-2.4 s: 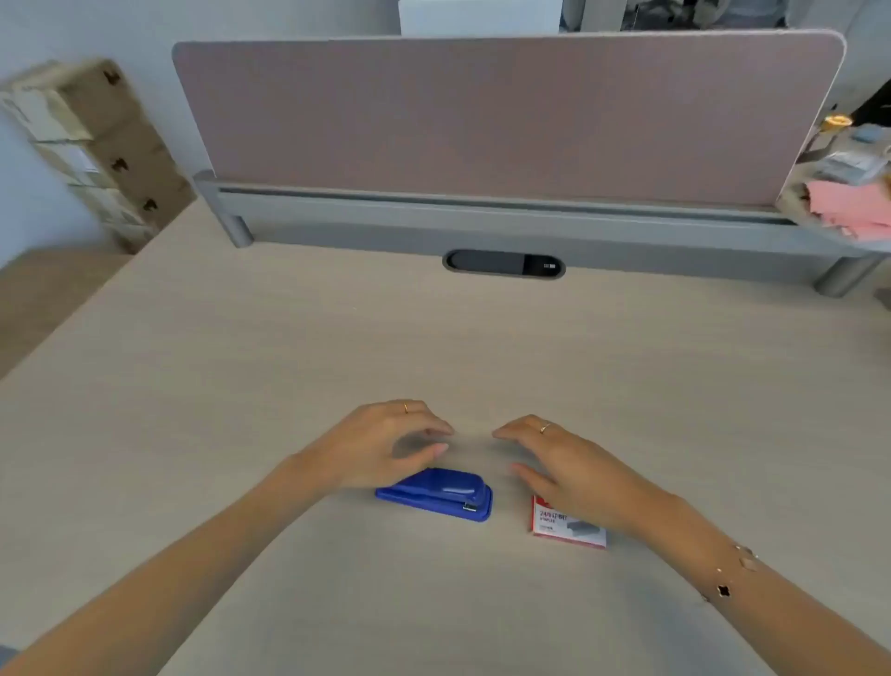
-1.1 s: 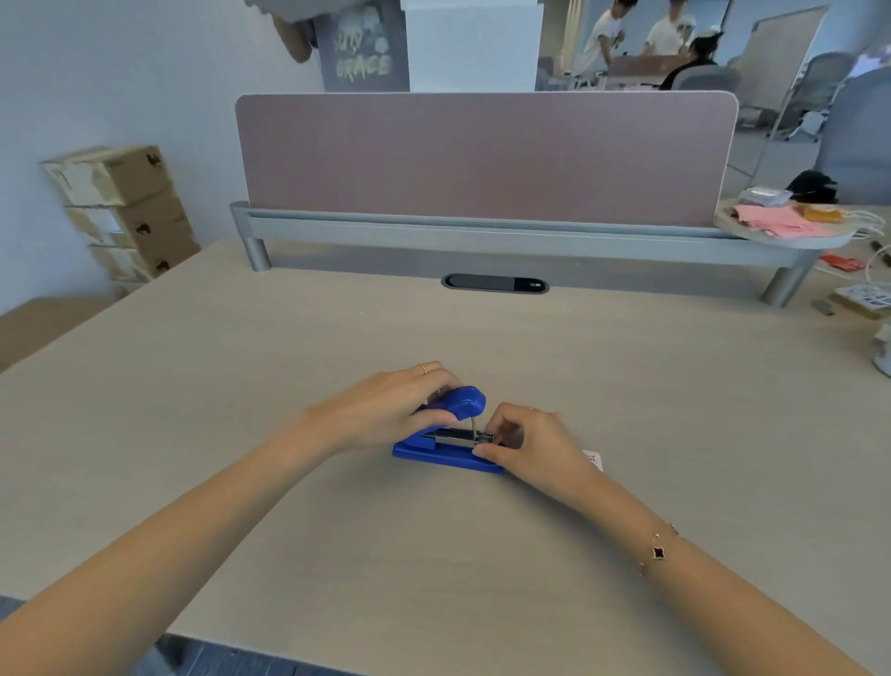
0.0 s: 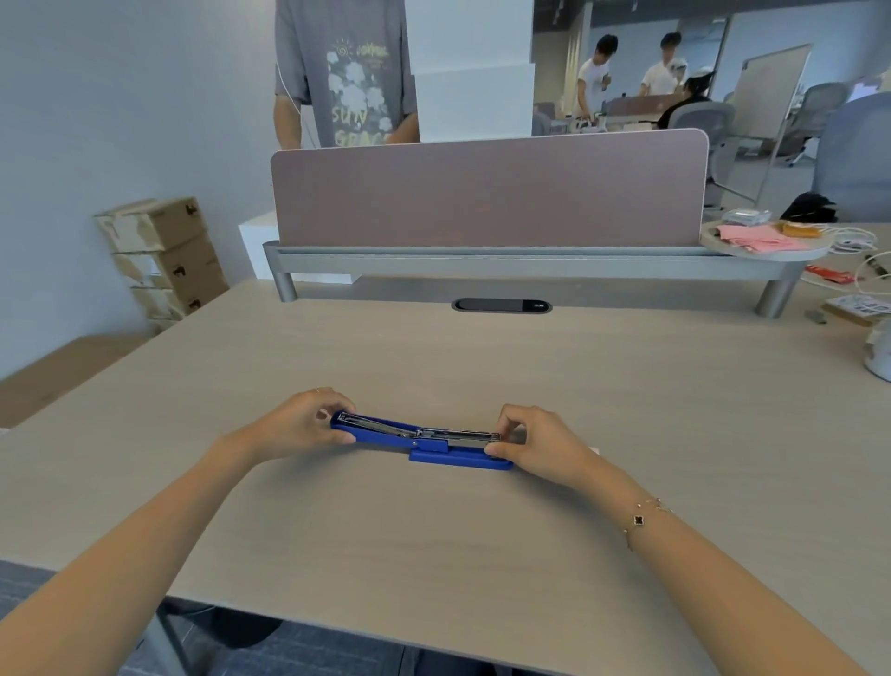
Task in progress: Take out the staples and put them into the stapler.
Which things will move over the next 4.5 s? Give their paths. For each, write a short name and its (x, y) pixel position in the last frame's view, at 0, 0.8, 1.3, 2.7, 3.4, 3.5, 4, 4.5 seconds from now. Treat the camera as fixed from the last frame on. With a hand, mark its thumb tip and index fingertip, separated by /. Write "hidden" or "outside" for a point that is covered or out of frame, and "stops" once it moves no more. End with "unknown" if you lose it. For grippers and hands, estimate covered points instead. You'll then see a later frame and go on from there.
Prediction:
blue stapler: (432, 442) (451, 454) stops
red and white staple box: (575, 458) (575, 458) (568, 460) (567, 462) (565, 462) (564, 462) (565, 461) (551, 466)
silver strip of staples: hidden hidden hidden (536, 455) (536, 459) (536, 459) (536, 449) (538, 436)
left hand: (352, 439)/(358, 423) (381, 424)/(391, 382) (546, 474)/(547, 445) (535, 458)/(538, 434) (548, 453)/(543, 450) (548, 453)/(544, 450) (547, 427)/(536, 436) (538, 413)/(531, 427)
right hand: (485, 448)/(501, 444) (533, 443)/(535, 421) (583, 484)/(582, 450) (595, 478)/(593, 452) (595, 478)/(594, 453) (595, 477)/(594, 452) (597, 479)/(597, 449) (556, 450)/(566, 429)

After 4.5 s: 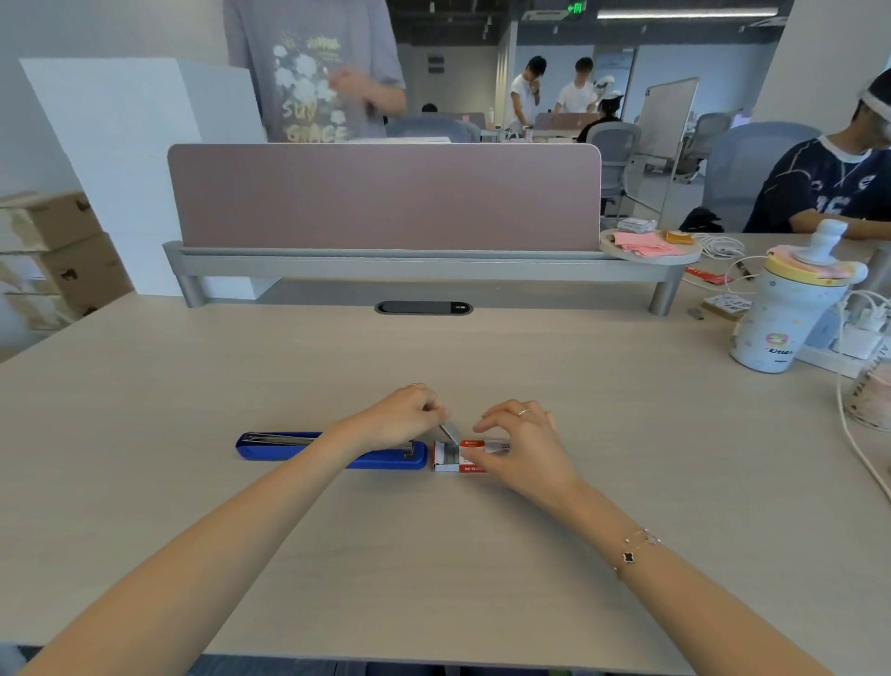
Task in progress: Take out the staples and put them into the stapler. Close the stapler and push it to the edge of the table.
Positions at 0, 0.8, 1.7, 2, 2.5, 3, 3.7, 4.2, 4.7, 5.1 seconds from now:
blue stapler: (362, 457) (362, 457) (362, 457) (362, 457) (362, 457) (364, 452) (352, 447) (354, 445) (368, 441) (375, 446)
silver strip of staples: (450, 433) (443, 425) (399, 435) (399, 437) (400, 436) (396, 441) (396, 441) (396, 441) (396, 441) hidden
left hand: (449, 410)/(444, 425) (426, 412)/(430, 420) (390, 438)/(388, 433) (388, 439)/(389, 434) (388, 441)/(394, 435) (345, 437)/(353, 404) (253, 445)/(266, 423) (312, 396)/(316, 370) (367, 426)/(380, 400) (383, 440)/(397, 418)
right hand: (464, 445)/(475, 425) (448, 422)/(450, 415) (403, 432)/(401, 428) (401, 437)/(401, 432) (403, 439)/(404, 435) (404, 454)/(409, 438) (405, 458)/(408, 442) stops

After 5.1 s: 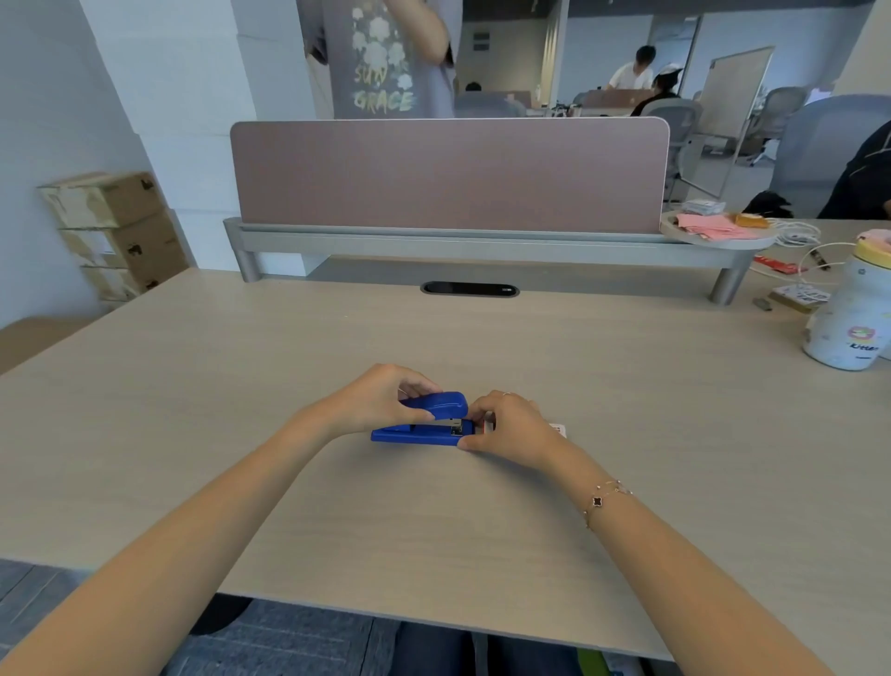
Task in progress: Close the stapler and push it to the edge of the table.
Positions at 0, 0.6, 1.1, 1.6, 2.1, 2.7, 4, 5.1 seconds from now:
blue stapler: (426, 421) (425, 419) (425, 423) (423, 421) (422, 421) (425, 406) (486, 308) (491, 293)
left hand: (434, 416)/(447, 395) (416, 418)/(426, 403) (418, 421)/(428, 405) (415, 419)/(426, 405) (381, 430)/(392, 414) (389, 413)/(400, 401) (461, 310)/(463, 308) (464, 292)/(464, 284)
right hand: (455, 438)/(460, 420) (441, 405)/(441, 384) (444, 413)/(445, 397) (444, 408)/(444, 394) (451, 439)/(462, 428) (453, 421)/(468, 410) (506, 316)/(514, 310) (516, 304)/(519, 300)

